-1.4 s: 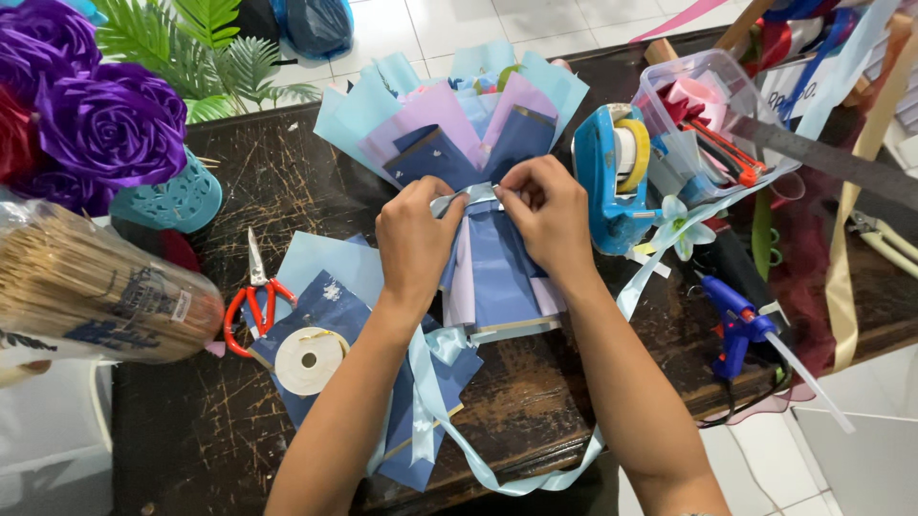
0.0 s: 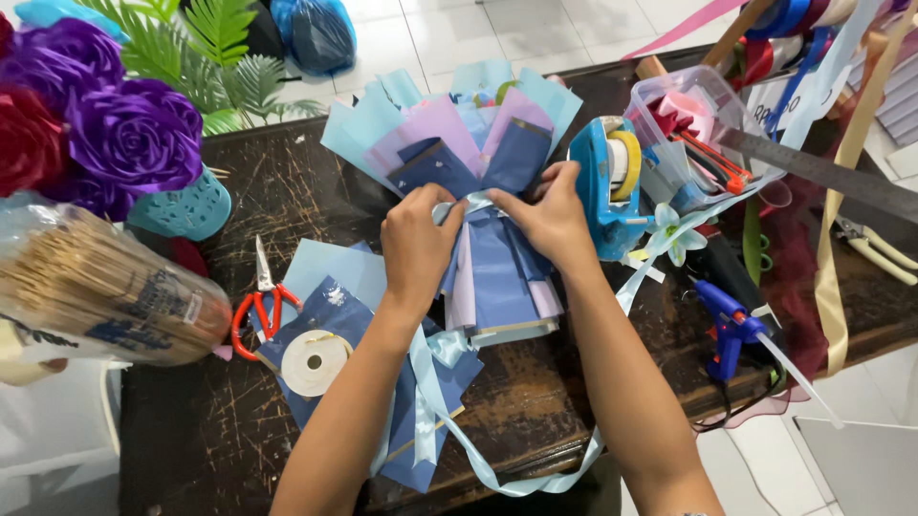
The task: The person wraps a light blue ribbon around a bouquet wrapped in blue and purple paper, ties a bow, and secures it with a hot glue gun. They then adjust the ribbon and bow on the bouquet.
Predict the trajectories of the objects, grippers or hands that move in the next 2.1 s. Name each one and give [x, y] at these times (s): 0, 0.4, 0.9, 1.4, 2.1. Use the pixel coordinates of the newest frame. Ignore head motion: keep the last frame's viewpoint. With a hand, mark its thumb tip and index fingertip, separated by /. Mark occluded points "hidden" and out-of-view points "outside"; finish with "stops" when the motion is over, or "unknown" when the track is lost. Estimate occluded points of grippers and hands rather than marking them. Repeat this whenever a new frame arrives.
bouquet wrapped in blue and purple paper: [473, 183] [471, 186] [468, 185] [482, 144] [474, 157]
left hand: [463, 206]/[450, 209] [455, 202]/[445, 206] [442, 208]/[439, 218] [455, 192]/[449, 193] [449, 213]/[439, 217]
right hand: [492, 195]/[545, 180] [485, 189]/[538, 173] [480, 192]/[527, 184] [502, 189]/[543, 160] [510, 200]/[537, 158]

